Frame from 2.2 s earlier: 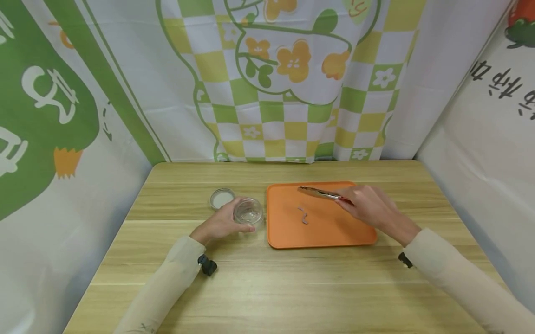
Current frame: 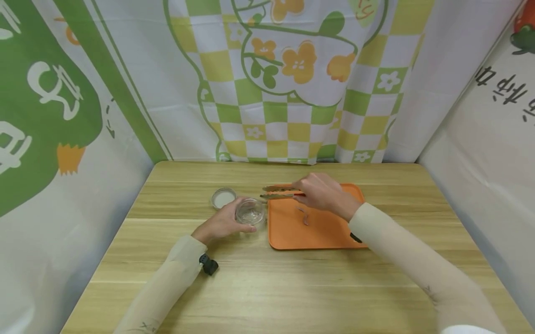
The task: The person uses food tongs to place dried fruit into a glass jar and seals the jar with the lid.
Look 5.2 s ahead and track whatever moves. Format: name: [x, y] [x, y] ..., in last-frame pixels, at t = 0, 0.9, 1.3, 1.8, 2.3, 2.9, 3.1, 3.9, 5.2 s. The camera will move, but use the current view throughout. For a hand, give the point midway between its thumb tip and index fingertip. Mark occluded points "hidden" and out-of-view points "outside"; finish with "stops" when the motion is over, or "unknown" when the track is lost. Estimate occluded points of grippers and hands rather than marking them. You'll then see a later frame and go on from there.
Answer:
metal tongs with red handles: [295, 193] [281, 195] [280, 191] [282, 188] [280, 201] [296, 199] [306, 200] [342, 211] [340, 225]
right hand: [284, 194] [277, 199] [277, 194] [281, 193] [273, 204] [284, 200] [295, 199] [329, 211] [329, 225]

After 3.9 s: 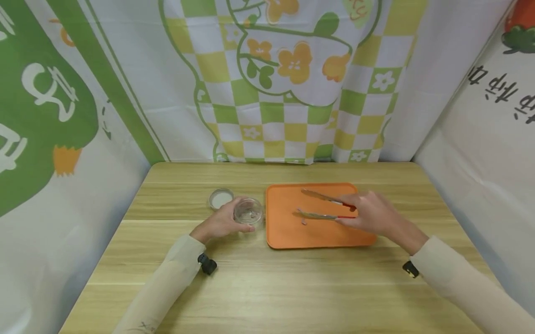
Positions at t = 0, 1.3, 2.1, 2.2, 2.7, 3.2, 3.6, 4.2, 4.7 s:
metal tongs with red handles: [339, 210] [337, 224] [341, 220] [342, 218] [342, 206] [332, 193] [314, 191] [289, 197] [281, 204]
small clump of dried fruit: [304, 222] [304, 222] [308, 212] [308, 209] hidden hidden hidden hidden hidden
right hand: [326, 210] [327, 224] [330, 221] [330, 220] [331, 209] [321, 196] [304, 193] [279, 201] [272, 207]

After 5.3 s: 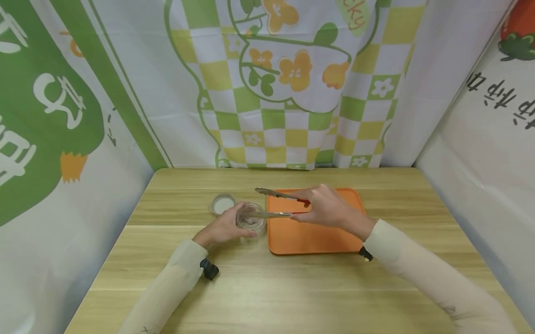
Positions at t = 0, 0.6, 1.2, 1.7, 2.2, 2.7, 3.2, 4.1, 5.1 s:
metal tongs with red handles: [293, 206] [316, 207] [331, 216] [335, 220] [334, 220] [335, 219] [333, 220] [335, 211] [317, 203]
right hand: [282, 207] [302, 207] [318, 216] [323, 221] [323, 222] [325, 221] [323, 220] [325, 213] [306, 207]

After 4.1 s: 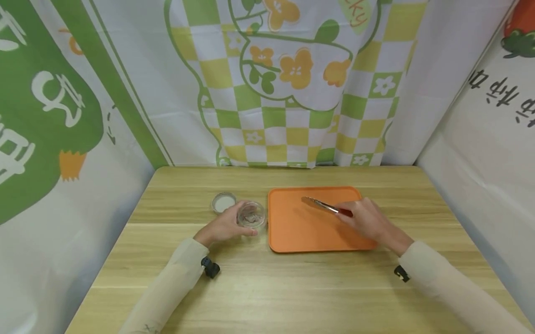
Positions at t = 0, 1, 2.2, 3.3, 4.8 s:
metal tongs with red handles: [336, 210] [318, 202] [286, 209] [357, 194] [402, 220]
right hand: [326, 212] [307, 206] [276, 212] [344, 195] [390, 225]

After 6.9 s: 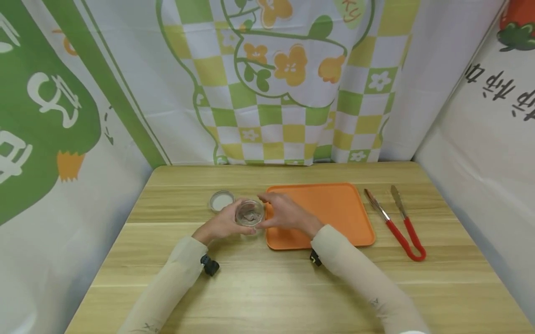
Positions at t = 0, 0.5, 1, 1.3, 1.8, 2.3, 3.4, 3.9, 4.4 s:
round metal jar lid: [222, 200] [222, 200] [222, 200] [222, 200] [223, 201] [222, 202] [218, 207] [218, 210] [217, 211]
left hand: [249, 215] [249, 215] [231, 208] [221, 196] [218, 197] [216, 203] [212, 207] [211, 211] [210, 212]

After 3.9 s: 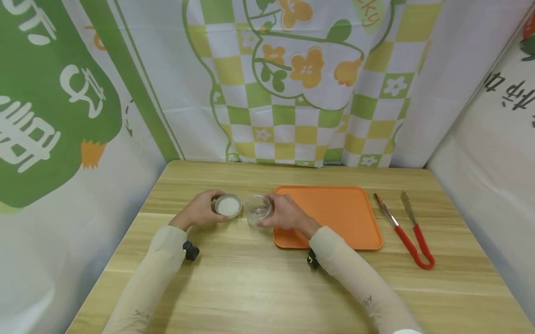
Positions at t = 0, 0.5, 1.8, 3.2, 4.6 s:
round metal jar lid: [228, 206] [228, 207] [234, 204] [250, 203] [250, 204]
left hand: [222, 206] [221, 207] [228, 203] [243, 200] [242, 200]

